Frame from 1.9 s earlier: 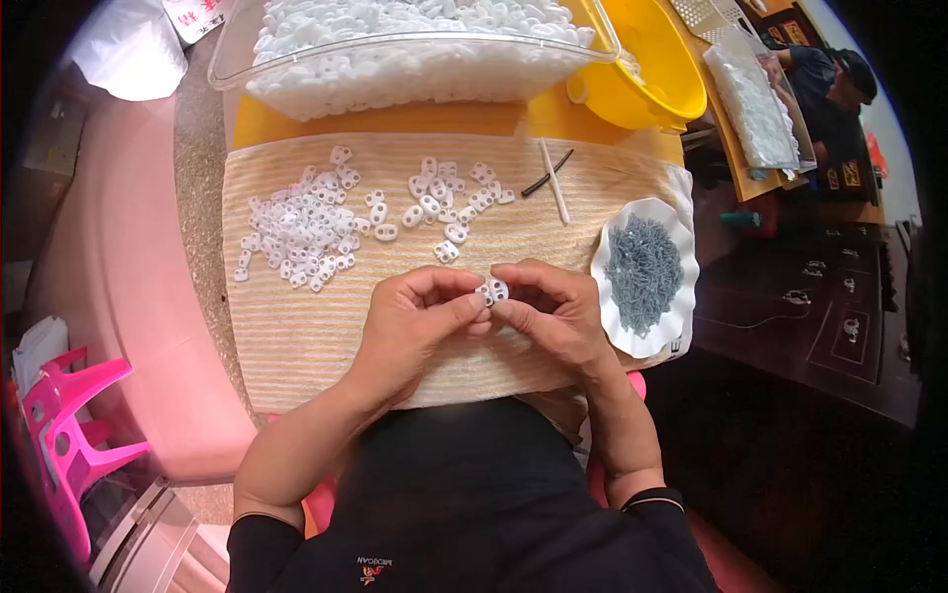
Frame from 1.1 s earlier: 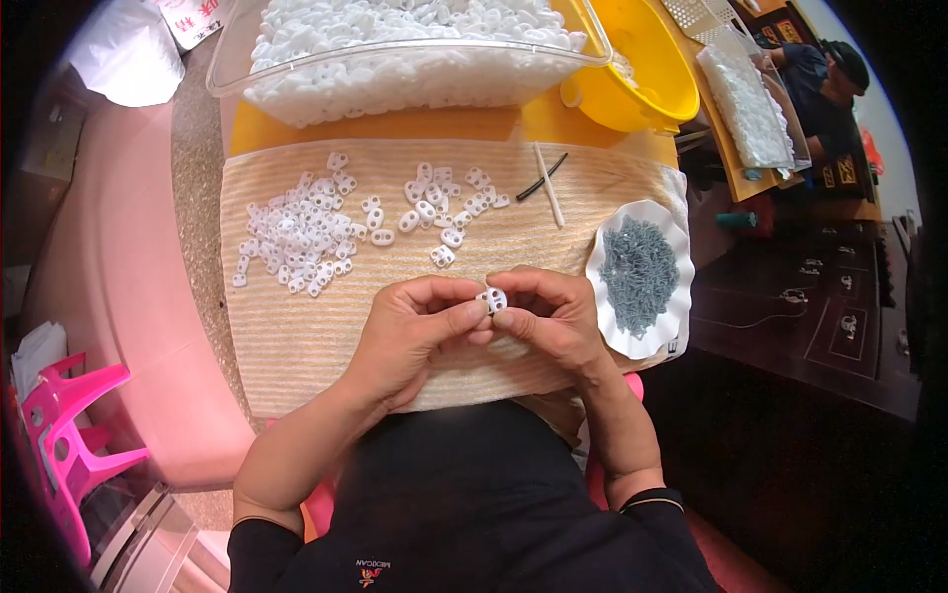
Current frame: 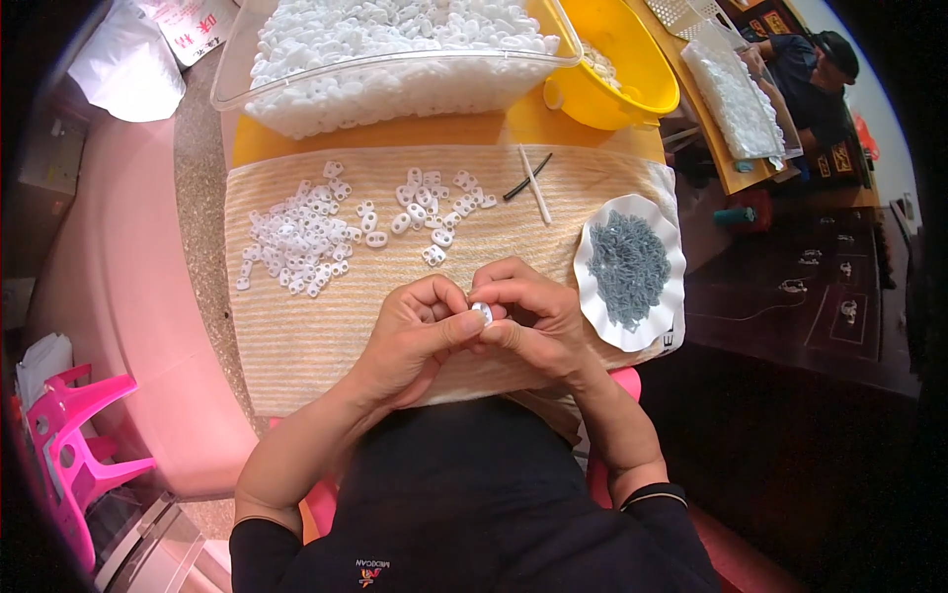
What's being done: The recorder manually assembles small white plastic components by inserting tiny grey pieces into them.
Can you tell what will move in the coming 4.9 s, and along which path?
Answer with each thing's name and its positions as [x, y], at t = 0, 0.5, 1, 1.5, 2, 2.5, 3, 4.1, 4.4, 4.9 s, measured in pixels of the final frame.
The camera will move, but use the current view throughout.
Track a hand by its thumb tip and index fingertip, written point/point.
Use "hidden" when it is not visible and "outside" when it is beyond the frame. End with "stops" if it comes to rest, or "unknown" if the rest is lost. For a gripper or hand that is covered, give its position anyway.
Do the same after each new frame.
white oval two-hole plastic cover: [481, 313] [484, 307] [701, 189] hidden hidden hidden hidden hidden hidden hidden
small white plastic base: [480, 316] [481, 310] [701, 191] hidden hidden hidden hidden hidden hidden hidden
left hand: [475, 317]/[465, 315] [472, 317]/[466, 313] [477, 316]/[473, 312] [473, 312]/[470, 308] [411, 242]/[404, 235] [383, 231]/[388, 224] [387, 231]/[389, 225] [468, 303]/[466, 294] [466, 299]/[464, 290] [479, 312]/[482, 302]
right hand: [484, 334]/[474, 299] [487, 325]/[482, 296] [706, 197]/[716, 181] [639, 138]/[644, 117] [501, 281]/[502, 257] [452, 267]/[445, 247] [469, 254]/[461, 243] [471, 323]/[478, 305] [549, 315]/[560, 300] [605, 276]/[607, 265]

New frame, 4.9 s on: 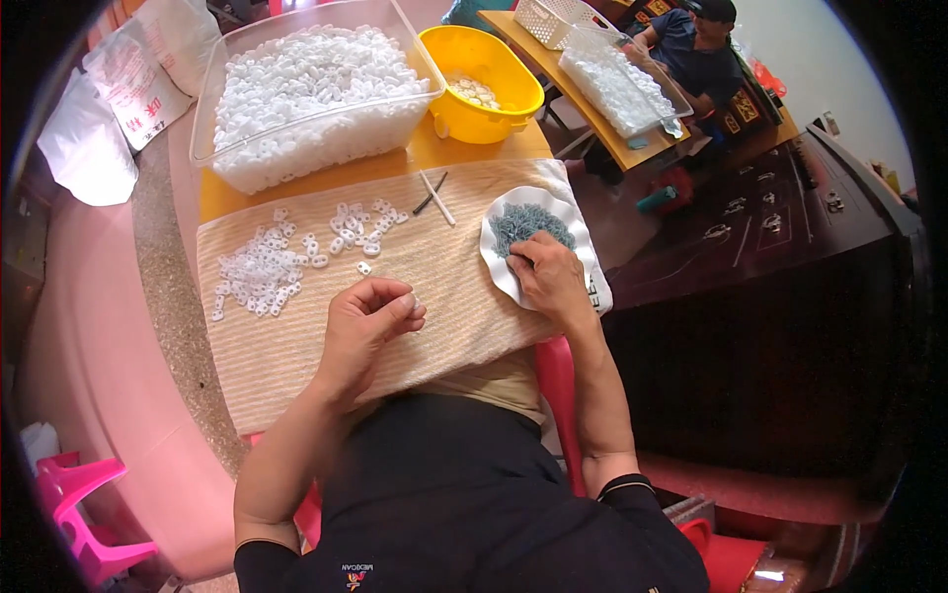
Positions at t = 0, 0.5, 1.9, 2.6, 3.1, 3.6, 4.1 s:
left hand: [407, 298]/[409, 292] [413, 302]/[413, 297] [417, 303]/[422, 299] stops
right hand: [516, 259]/[517, 250] [519, 256]/[524, 254] [438, 299]/[433, 298] unknown

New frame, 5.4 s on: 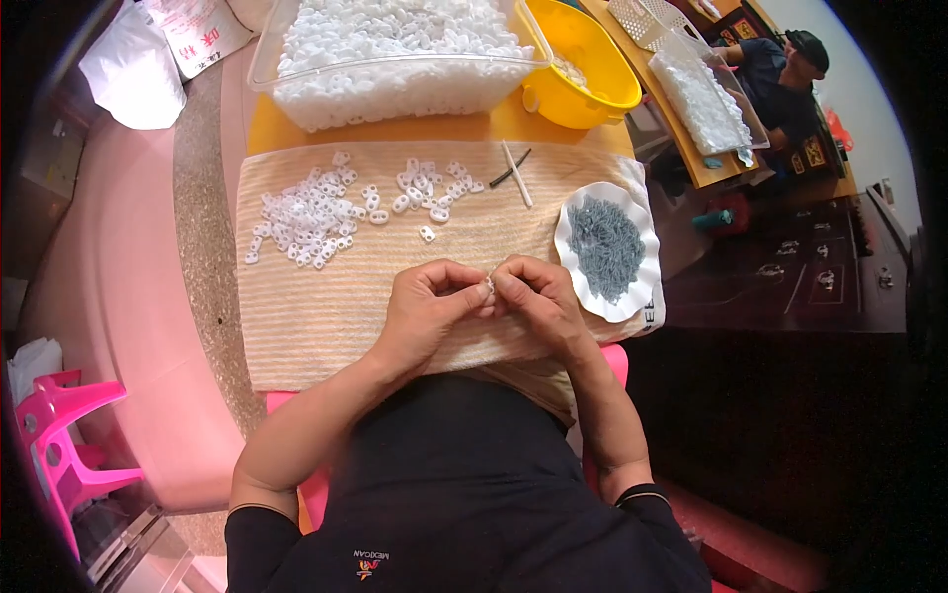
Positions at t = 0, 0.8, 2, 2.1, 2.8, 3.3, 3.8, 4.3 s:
small white plastic base: [489, 285] [460, 249] [419, 217] [419, 218] [430, 227] [431, 229] [439, 233] [446, 244]
white oval two-hole plastic cover: hidden hidden [456, 213] [455, 218] [449, 243] [455, 251] [464, 246] [475, 248]
left hand: [487, 289]/[488, 284] [452, 256]/[453, 246] [410, 223]/[410, 213] [411, 224]/[412, 213] [422, 232]/[422, 222] [422, 232]/[421, 222] [429, 239]/[429, 227] [441, 249]/[439, 237]
right hand: [503, 276]/[493, 290] [494, 267]/[484, 263] [465, 217]/[458, 220] [466, 218]/[456, 223] [457, 252]/[444, 229] [460, 260]/[445, 242] [468, 256]/[454, 237] [477, 262]/[466, 234]

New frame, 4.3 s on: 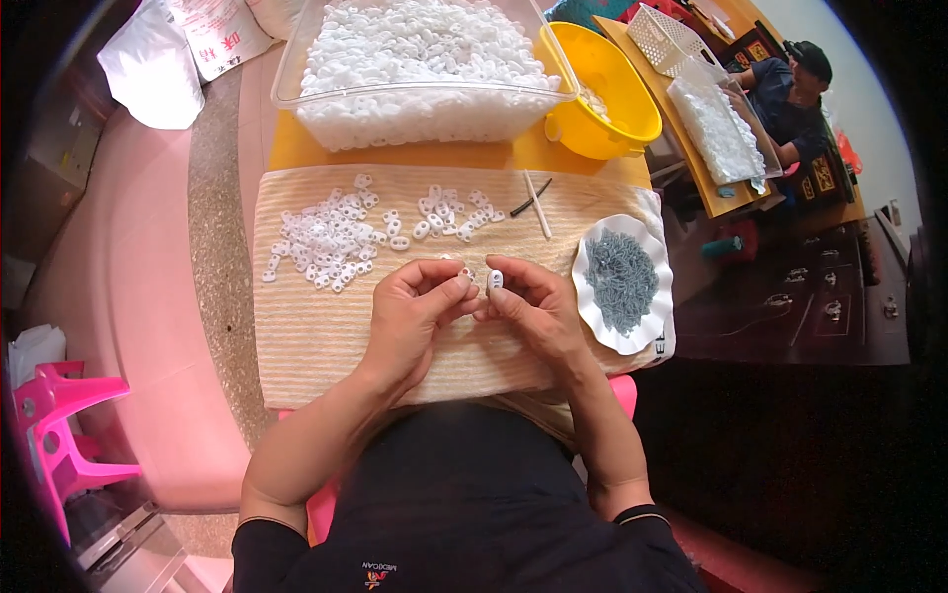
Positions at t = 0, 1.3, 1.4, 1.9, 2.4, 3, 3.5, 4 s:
small white plastic base: [467, 274] [481, 290] [481, 291] [485, 291] [487, 295] [491, 297] [498, 302] [500, 311]
white oval two-hole plastic cover: [495, 279] [499, 284] [501, 284] [497, 286] [493, 289] [495, 293] [501, 298] [502, 308]
left hand: [462, 279]/[460, 268] [475, 293]/[476, 283] [476, 292]/[479, 283] [477, 293]/[480, 286] [480, 293]/[486, 288] [483, 297]/[490, 289] [491, 302]/[486, 299] [495, 312]/[484, 312]
right hand: [496, 293]/[486, 264] [503, 296]/[493, 269] [503, 297]/[493, 270] [500, 301]/[491, 273] [498, 303]/[487, 277] [498, 306]/[488, 283] [504, 312]/[490, 288] [508, 322]/[491, 296]

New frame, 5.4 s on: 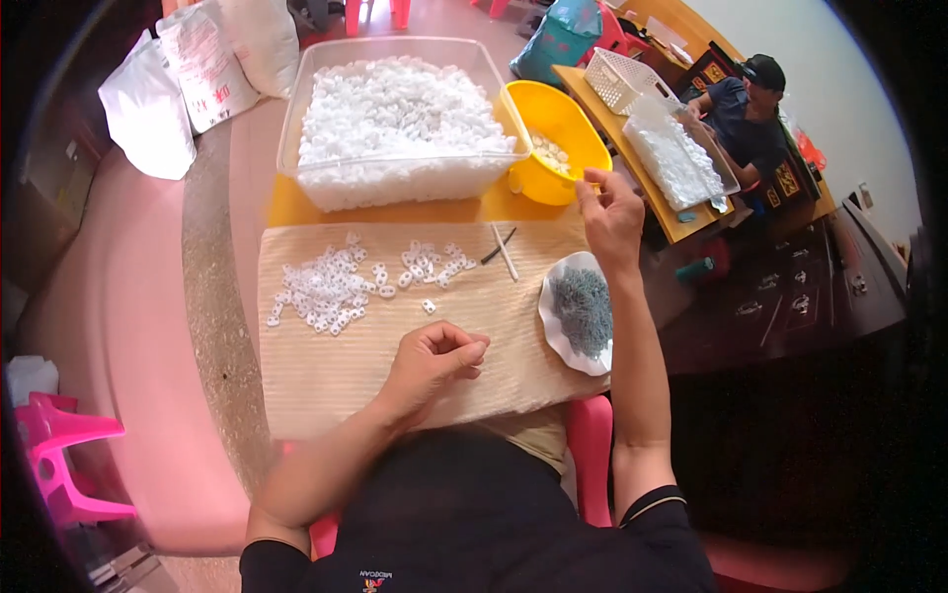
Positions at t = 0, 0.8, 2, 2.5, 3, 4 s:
small white plastic base: [428, 307] [428, 307] hidden [452, 316] [458, 314] hidden
left hand: [478, 346]/[475, 348] [506, 381]/[502, 376] [449, 318]/[446, 314] [446, 317]/[449, 314] [451, 322]/[453, 313] [473, 338]/[474, 330]
right hand: [582, 183]/[587, 171] [451, 307]/[448, 294] [455, 308]/[447, 297] [460, 318]/[452, 312] [487, 172]/[487, 165] [441, 125]/[458, 125]

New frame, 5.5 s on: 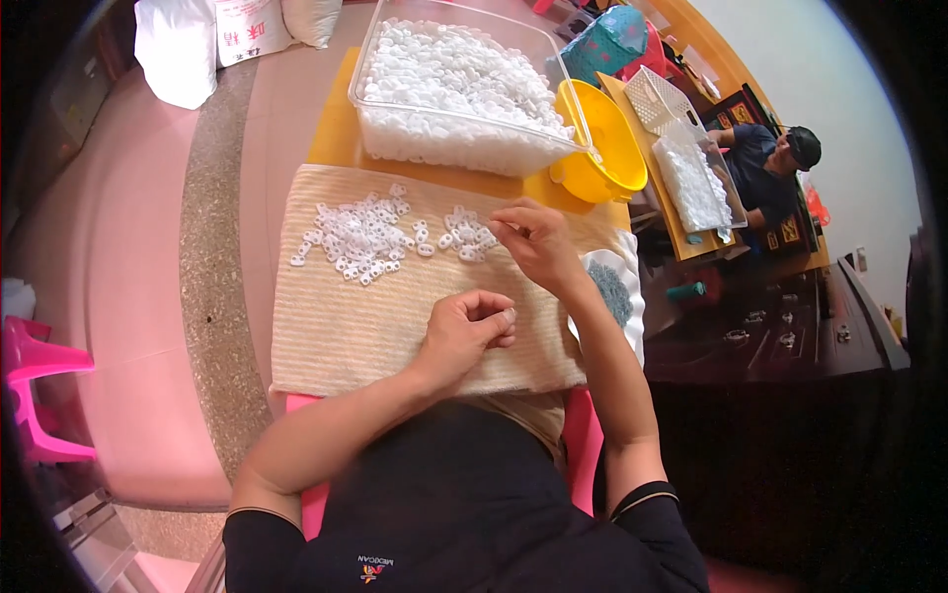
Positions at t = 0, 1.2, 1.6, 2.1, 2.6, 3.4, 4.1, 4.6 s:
white oval two-hole plastic cover: hidden [493, 256] [497, 278] [485, 277] stops
left hand: [510, 313]/[511, 308] [512, 315]/[513, 308] [499, 303]/[502, 293] [494, 300]/[494, 291] [502, 308]/[502, 301] unknown
right hand: [497, 229]/[496, 221] [498, 263]/[497, 259] [496, 287]/[496, 273] [516, 290]/[520, 275] [581, 305]/[583, 296] [579, 295]/[579, 298] [586, 295]/[587, 286] [585, 290]/[587, 281]

